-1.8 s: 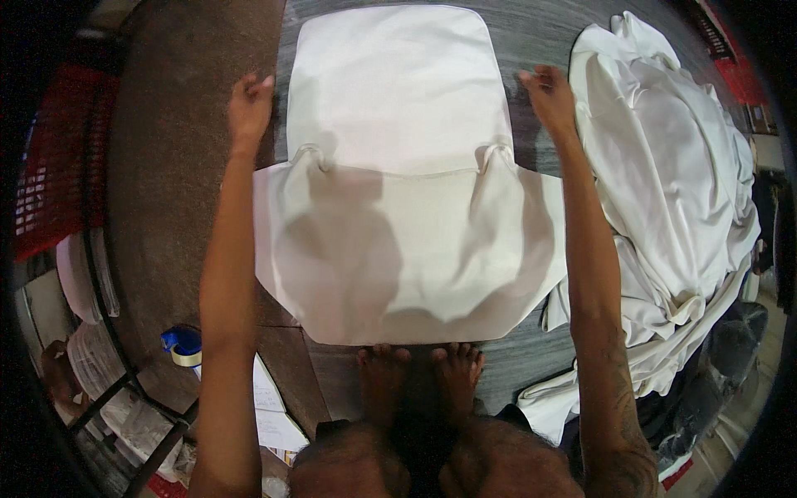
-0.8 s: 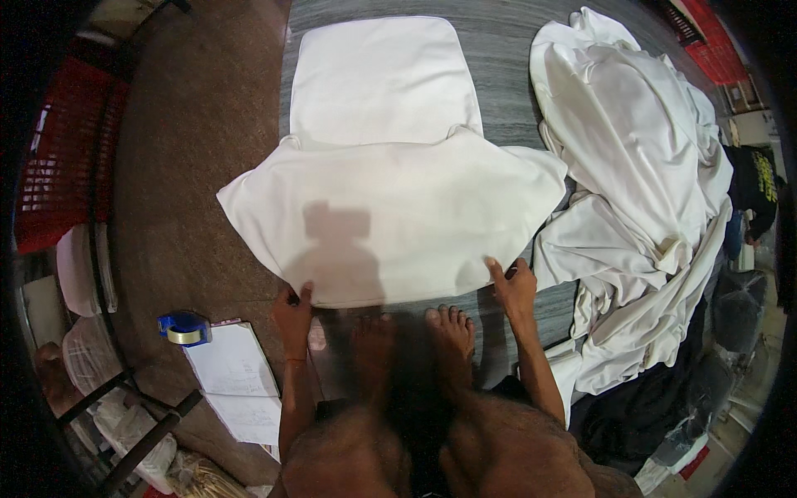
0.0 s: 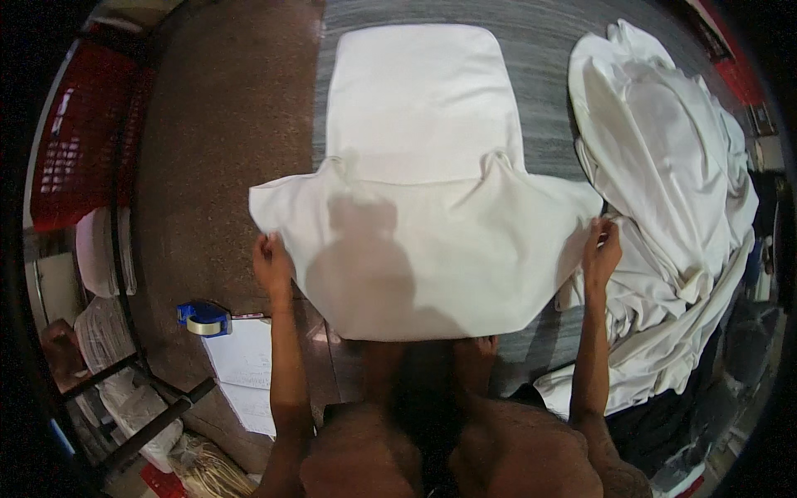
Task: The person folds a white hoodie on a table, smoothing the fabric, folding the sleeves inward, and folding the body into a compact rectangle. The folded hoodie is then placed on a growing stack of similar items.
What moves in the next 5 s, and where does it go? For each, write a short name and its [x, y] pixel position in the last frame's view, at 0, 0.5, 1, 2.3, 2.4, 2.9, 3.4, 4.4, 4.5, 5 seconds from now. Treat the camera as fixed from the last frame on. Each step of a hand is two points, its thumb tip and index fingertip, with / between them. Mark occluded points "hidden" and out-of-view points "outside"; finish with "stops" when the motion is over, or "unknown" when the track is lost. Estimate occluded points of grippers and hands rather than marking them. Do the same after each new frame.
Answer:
left hand: [277, 235]/[265, 236] [242, 212]/[246, 211] [246, 212]/[247, 220] [338, 336]/[331, 333] [351, 344]/[343, 339] [355, 341]/[345, 336] [502, 354]/[510, 322] [428, 216]/[419, 196] [418, 212]/[411, 194] [418, 220]/[413, 208]
right hand: [595, 221]/[600, 222] [602, 201]/[606, 209] [597, 204]/[602, 216] [442, 215]/[453, 186] [464, 211]/[469, 192] [454, 212]/[462, 198] [591, 215]/[599, 219] [509, 327]/[520, 314] [510, 336]/[511, 326] [512, 340]/[515, 331]

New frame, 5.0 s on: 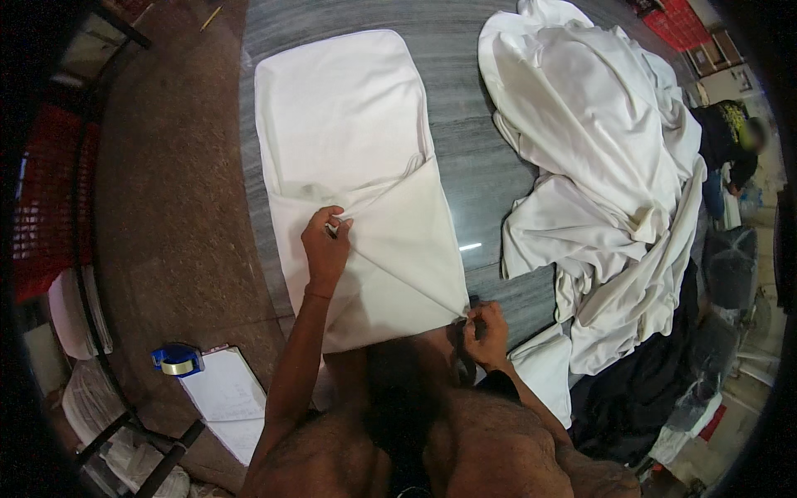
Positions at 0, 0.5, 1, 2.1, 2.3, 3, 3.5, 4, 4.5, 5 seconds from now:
white fabric chair cover: [359, 193] [354, 187] [361, 198] [358, 208] [361, 209] [357, 207] [356, 206] [363, 210] [343, 179] [358, 222]
left hand: [349, 224]/[341, 213] [286, 186]/[278, 183] [273, 90]/[255, 91] [250, 189]/[251, 183] [256, 147]/[257, 153] [276, 192]/[281, 170] [255, 162]/[264, 150] [274, 139]/[275, 109] [230, 154]/[225, 145] [264, 261]/[262, 251]
right hand: [470, 320]/[471, 311] [458, 163]/[464, 165] [388, 45]/[407, 44] [450, 157]/[445, 146] [452, 111]/[455, 103] [422, 161]/[417, 143] [433, 118]/[439, 118] [424, 93]/[431, 77] [452, 100]/[457, 90] [463, 227]/[457, 209]

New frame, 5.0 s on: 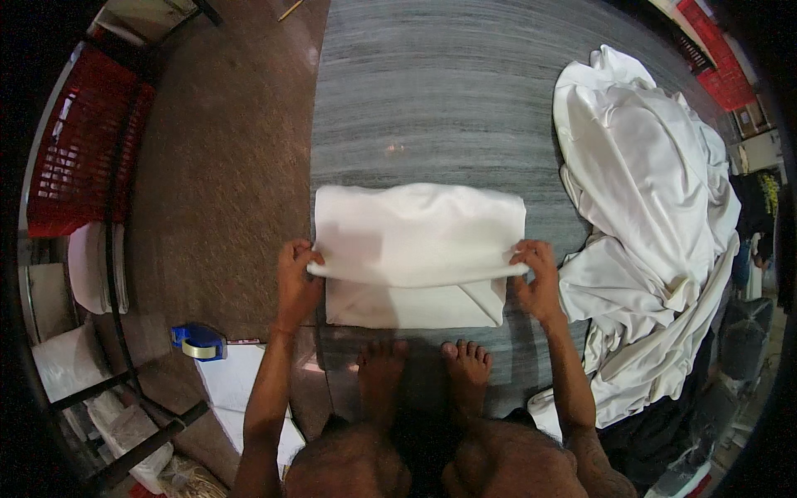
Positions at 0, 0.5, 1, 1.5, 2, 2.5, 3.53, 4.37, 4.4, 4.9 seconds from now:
white fabric chair cover: [418, 249] [416, 207] [417, 202] [417, 240] [418, 243] [419, 264] [425, 268] [414, 251] [413, 250] [413, 240]
left hand: [317, 269]/[318, 259] [366, 151]/[364, 119] [310, 140]/[320, 123] [343, 325]/[349, 307] [334, 330]/[347, 308] [328, 338]/[338, 328] [333, 256]/[329, 261] [317, 256]/[315, 253] [317, 255]/[314, 252] [374, 256]/[355, 233]
right hand: [520, 273]/[518, 255] [490, 134]/[494, 113] [524, 141]/[517, 123] [489, 326]/[488, 302] [494, 328]/[489, 308] [512, 337]/[513, 319] [498, 231]/[509, 219] [489, 191]/[498, 203] [487, 187]/[497, 199] [443, 207]/[454, 179]

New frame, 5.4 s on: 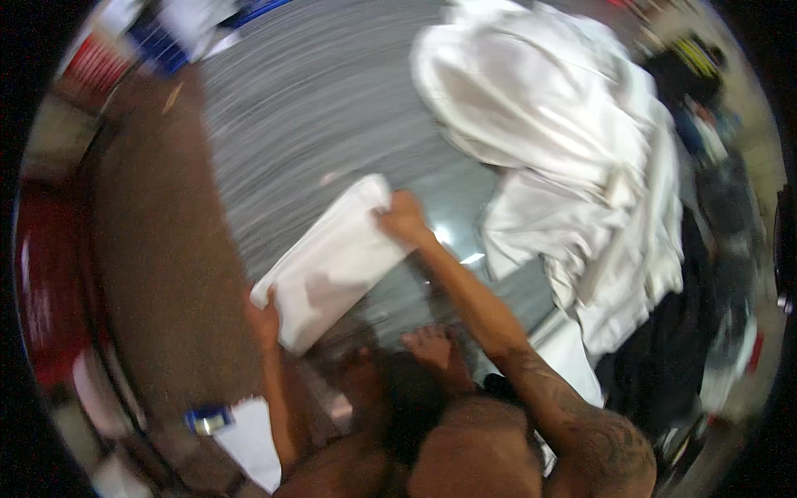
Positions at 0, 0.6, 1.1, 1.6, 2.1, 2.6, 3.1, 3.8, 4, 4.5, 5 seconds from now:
white fabric chair cover: [333, 261] [573, 372] stops
white fabric chair cover: hidden [660, 261] [660, 261] [690, 212] [441, 171] [211, 118] [216, 110] [322, 216] [310, 220] [300, 234] [319, 252]
left hand: [269, 288]/[254, 286] [577, 312]/[580, 288] [428, 293]/[422, 275] [322, 331]/[322, 326] [421, 277]/[399, 224] unknown
right hand: [368, 216]/[380, 209] [629, 402]/[614, 398] [610, 388]/[614, 393] [660, 113]/[655, 131] [472, 155]/[459, 153] unknown

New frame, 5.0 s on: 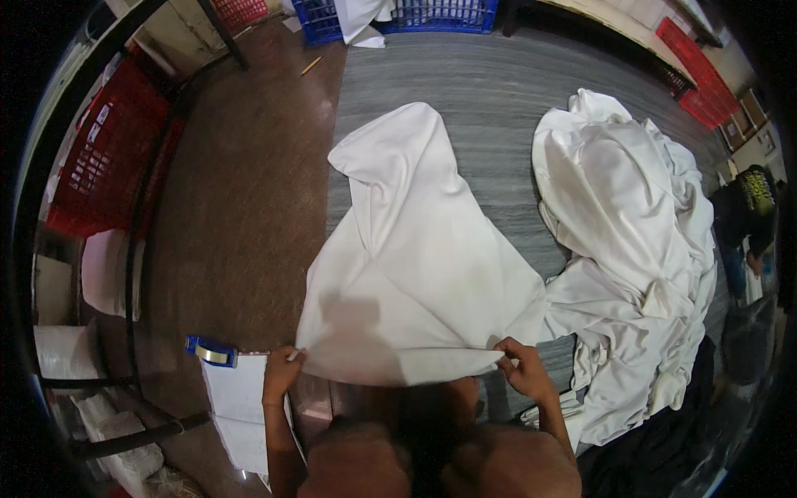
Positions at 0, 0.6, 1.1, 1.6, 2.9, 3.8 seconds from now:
white fabric chair cover: [411, 255] [435, 279] [565, 128] outside [413, 125] [414, 210]
left hand: [305, 352]/[299, 358] [398, 151]/[400, 155] [513, 13]/outside unknown
right hand: [503, 358]/[501, 353] [525, 338]/[542, 310] unknown

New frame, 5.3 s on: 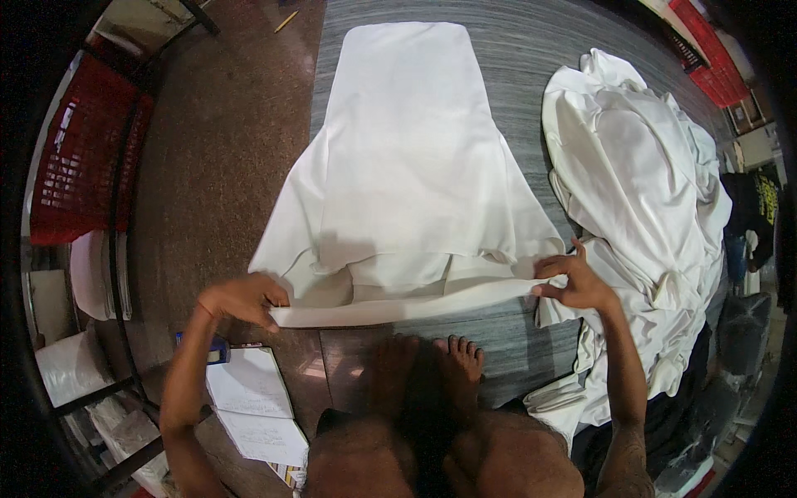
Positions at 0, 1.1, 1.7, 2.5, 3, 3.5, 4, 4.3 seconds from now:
white fabric chair cover: [408, 181] [416, 158] [410, 145] [423, 207] [436, 214] [431, 254] [420, 204] [416, 191]
left hand: [275, 324]/[288, 301] [305, 220]/[305, 227] [315, 203]/[308, 194] [312, 318]/[306, 313] [322, 331]/[321, 320] [330, 228]/[319, 228] [323, 136]/[312, 128] [338, 223]/[332, 208]
right hand: [540, 294]/[539, 278] [524, 207]/[530, 220] [506, 192]/[513, 189] [536, 305]/[541, 293] [558, 312]/[558, 303] [534, 233]/[537, 232] [497, 133]/[511, 128] [483, 195]/[489, 179]

